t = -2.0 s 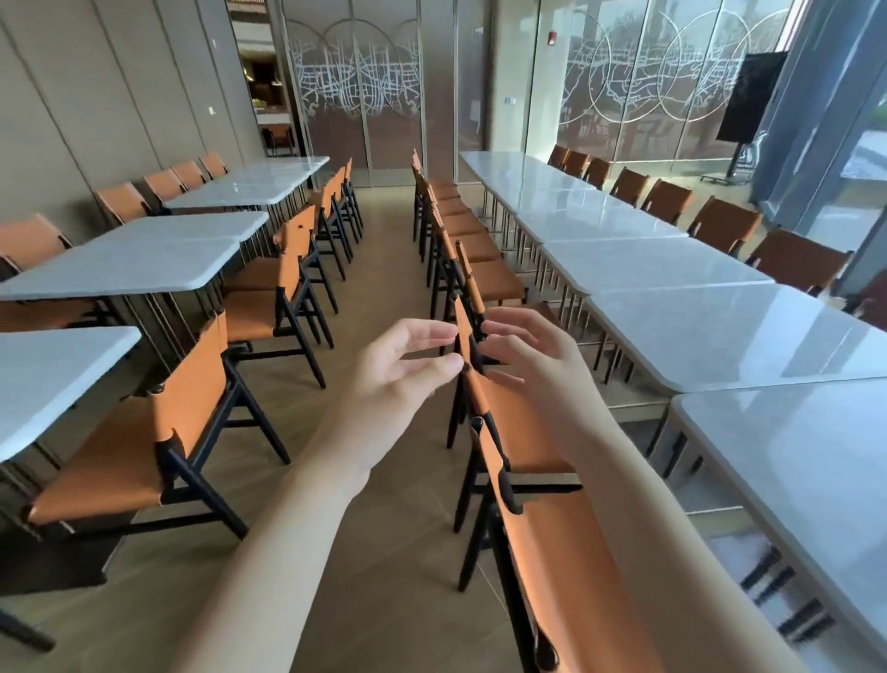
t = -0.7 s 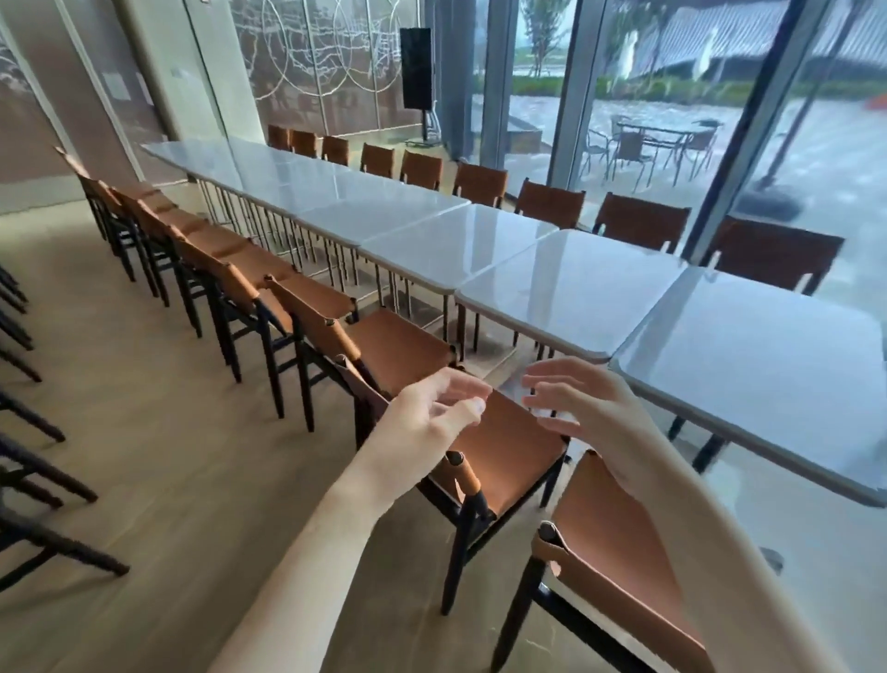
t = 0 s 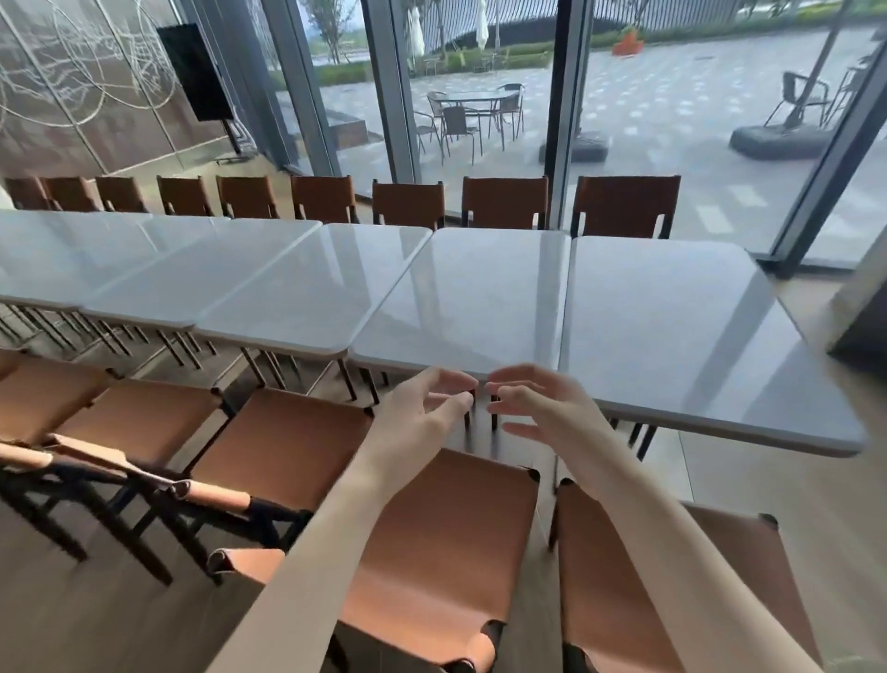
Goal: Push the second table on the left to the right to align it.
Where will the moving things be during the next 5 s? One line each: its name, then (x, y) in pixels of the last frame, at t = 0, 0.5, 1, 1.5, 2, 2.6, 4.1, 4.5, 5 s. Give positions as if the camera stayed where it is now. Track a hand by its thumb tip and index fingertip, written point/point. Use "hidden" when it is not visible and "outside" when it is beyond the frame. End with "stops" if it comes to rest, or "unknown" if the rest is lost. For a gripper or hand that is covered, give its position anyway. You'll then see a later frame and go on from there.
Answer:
gray marble-top table: (474, 294) (474, 294) (474, 294) (474, 294) (479, 314) (474, 316) (472, 309) stops
left hand: (469, 393)/(482, 387) (385, 347)/(392, 342) (366, 346)/(372, 343) (402, 373)/(407, 350) (409, 397)/(428, 357) (399, 386)/(425, 353) (401, 378)/(423, 352) stops
right hand: (503, 391)/(490, 382) (430, 363)/(423, 357) (397, 370)/(390, 363) (426, 369)/(437, 344) (461, 403)/(467, 362) (478, 404)/(488, 365) (487, 383)/(484, 353) stops

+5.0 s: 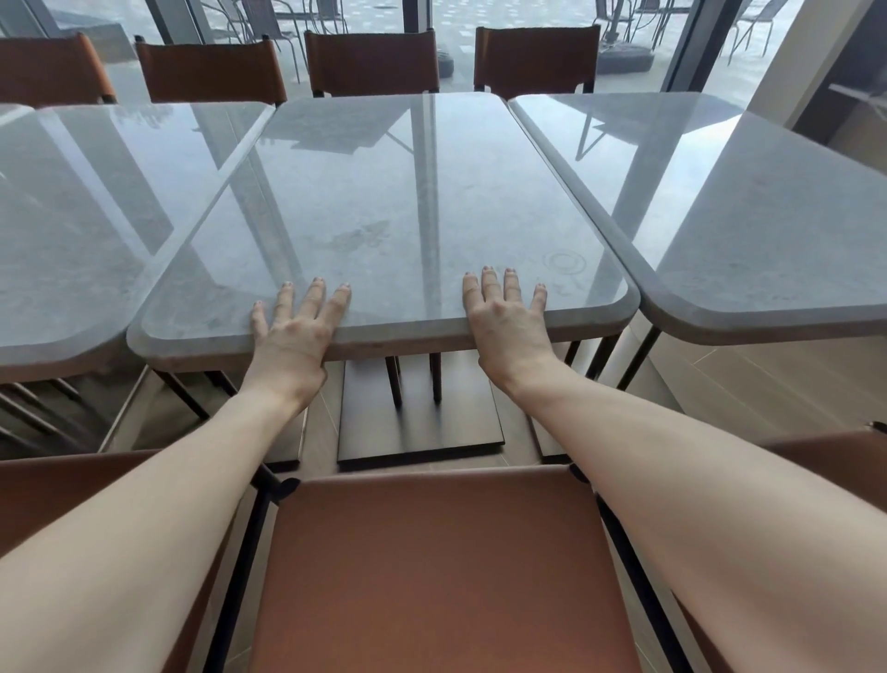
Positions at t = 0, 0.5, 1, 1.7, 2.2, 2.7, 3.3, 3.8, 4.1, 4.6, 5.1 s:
gray marble-top table: (385, 212) (383, 215) (383, 218) (386, 219) (385, 231) stops
left hand: (301, 354)/(337, 278) (300, 352)/(337, 278) (295, 357)/(336, 286) (296, 366)/(334, 295) (428, 336)/(430, 319) (548, 271)/(558, 246) (559, 271)/(563, 246) (557, 273)/(564, 246) (557, 273)/(564, 245) (557, 275)/(563, 249) (727, 279)/(680, 285)
right hand: (505, 327)/(476, 266) (508, 329)/(476, 267) (512, 336)/(480, 274) (514, 342)/(481, 281) (496, 307)/(493, 300) (579, 292)/(563, 288) (595, 281)/(589, 285) (661, 290)/(722, 301) (663, 306)/(723, 330) (643, 312)/(723, 331) outside

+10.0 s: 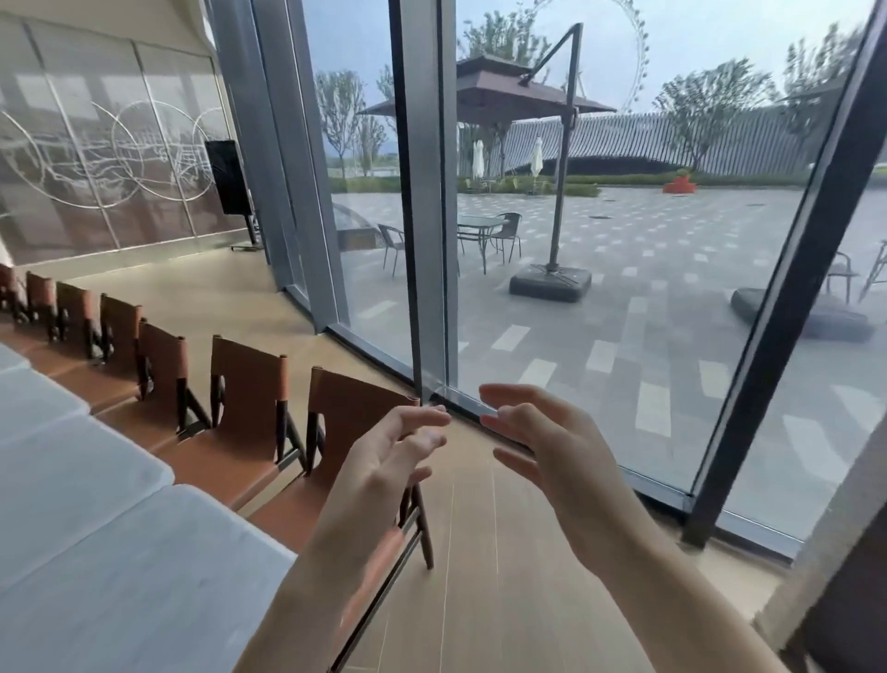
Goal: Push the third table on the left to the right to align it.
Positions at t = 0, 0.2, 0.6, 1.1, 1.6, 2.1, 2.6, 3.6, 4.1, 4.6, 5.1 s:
left hand: (431, 435)/(458, 418) (410, 353)/(428, 342) (376, 287)/(385, 287) (361, 259)/(368, 257) (372, 227)/(378, 224) (322, 226)/(325, 225) (266, 233)/(271, 233) (224, 257)/(226, 256) (120, 239)/(123, 237) (69, 271)/(73, 268) (25, 351)/(13, 350)
right hand: (502, 413)/(475, 388) (460, 327)/(439, 312) (418, 278)/(401, 270) (387, 243)/(375, 240) (393, 208)/(386, 206) (331, 213)/(325, 213) (269, 214)/(267, 214) (218, 233)/(218, 233) (128, 229)/(126, 231) (77, 252)/(76, 254) (17, 351)/(1, 354)

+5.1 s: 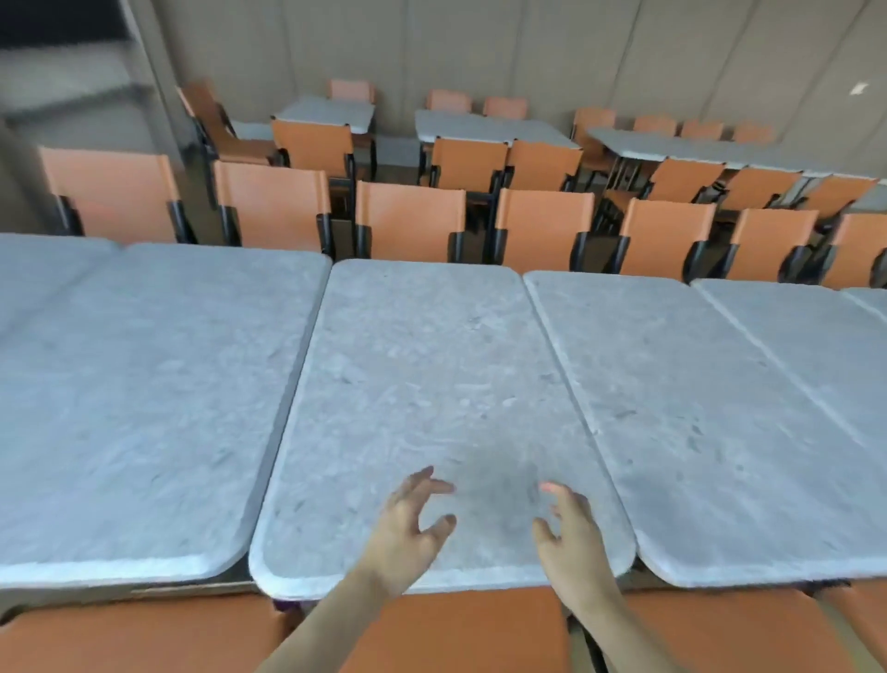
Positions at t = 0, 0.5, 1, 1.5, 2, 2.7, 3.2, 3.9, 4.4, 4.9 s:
gray marble-top table: (437, 409) (448, 419) (449, 422) (450, 419) (449, 417) (455, 415) (449, 417) stops
left hand: (451, 510)/(460, 487) (412, 520)/(396, 481) (415, 505)/(401, 465) (416, 504)/(397, 465) (428, 566)/(401, 486) (402, 596)/(387, 503) (402, 596)/(393, 505) (401, 598)/(400, 510) stops
right hand: (538, 516)/(536, 486) (531, 500)/(541, 474) (540, 512)/(544, 486) (535, 519)/(543, 490) (520, 529)/(524, 494) (519, 545)/(526, 508) (524, 547)/(529, 507) (502, 596)/(502, 507) stops

